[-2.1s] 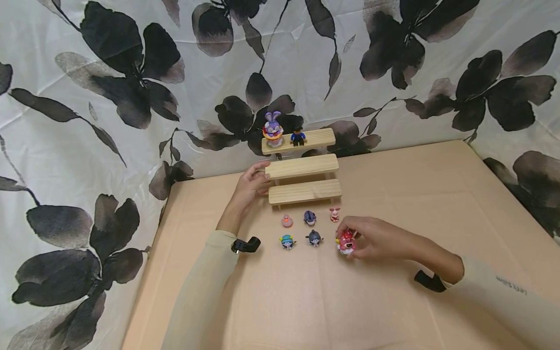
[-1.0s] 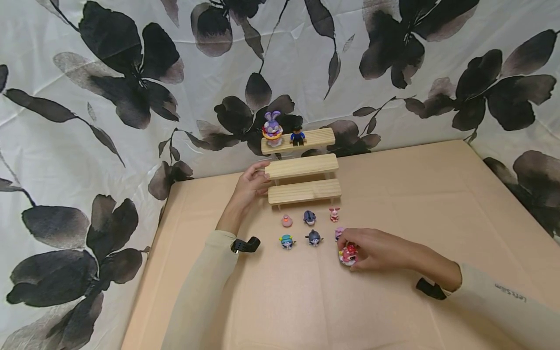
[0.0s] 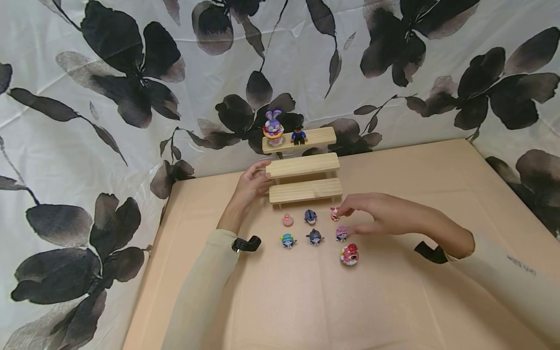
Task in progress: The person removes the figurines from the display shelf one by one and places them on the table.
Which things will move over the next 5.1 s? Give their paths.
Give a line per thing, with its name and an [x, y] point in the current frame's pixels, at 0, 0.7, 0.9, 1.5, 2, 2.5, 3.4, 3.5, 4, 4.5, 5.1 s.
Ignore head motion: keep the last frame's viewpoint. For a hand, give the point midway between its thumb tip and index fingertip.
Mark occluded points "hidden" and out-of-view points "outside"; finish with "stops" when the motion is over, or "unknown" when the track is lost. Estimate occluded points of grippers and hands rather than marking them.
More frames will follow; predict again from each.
blue and black toy man: [299, 136] [299, 136] [299, 136] [299, 136] [299, 136] [299, 136] [300, 135] [300, 135] [305, 140] [307, 155] [309, 182]
right hand: [342, 226] [324, 175] [320, 164] [308, 140] [301, 134] [295, 131] [294, 132] [294, 131] [301, 137] [304, 155] [306, 183]

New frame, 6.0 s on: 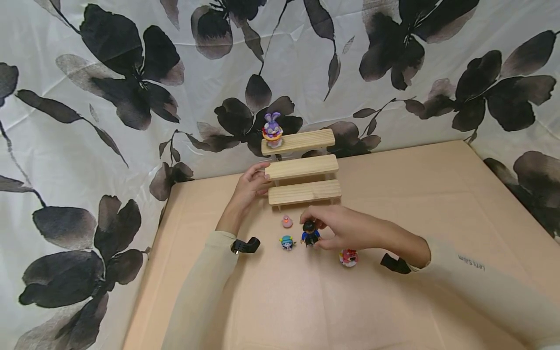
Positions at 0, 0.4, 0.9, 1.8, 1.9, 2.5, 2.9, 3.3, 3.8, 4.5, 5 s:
blue and black toy man: [311, 233] [313, 250] [315, 259] [318, 261] stops
right hand: [308, 237] [311, 255] [313, 264] [317, 260] [317, 260] [317, 256] [310, 221] [300, 184] [290, 151] [273, 138] [270, 134]

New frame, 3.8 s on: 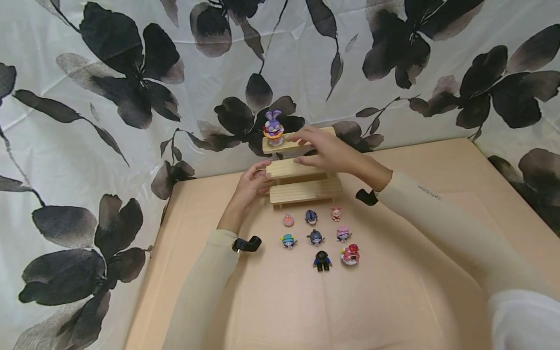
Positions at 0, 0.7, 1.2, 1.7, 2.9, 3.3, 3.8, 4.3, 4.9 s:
purple bunny figurine: [274, 128] [274, 128] [273, 129] [273, 128] [273, 127] [273, 126] [278, 127] [281, 133] [283, 158]
right hand: [291, 150] [274, 136] [271, 133] [268, 132] [269, 122] [268, 126] [274, 131] [276, 137] [281, 161]

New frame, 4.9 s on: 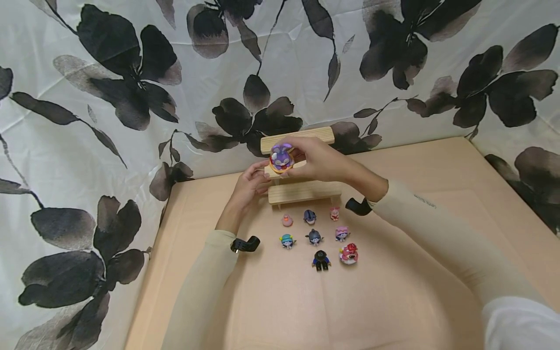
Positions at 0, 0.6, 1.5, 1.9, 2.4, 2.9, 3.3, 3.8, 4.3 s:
purple bunny figurine: [281, 159] [287, 188] [286, 232] [284, 246] [283, 260] [282, 271] [282, 270] stops
right hand: [277, 162] [284, 193] [282, 238] [280, 252] [279, 265] [281, 274] stops

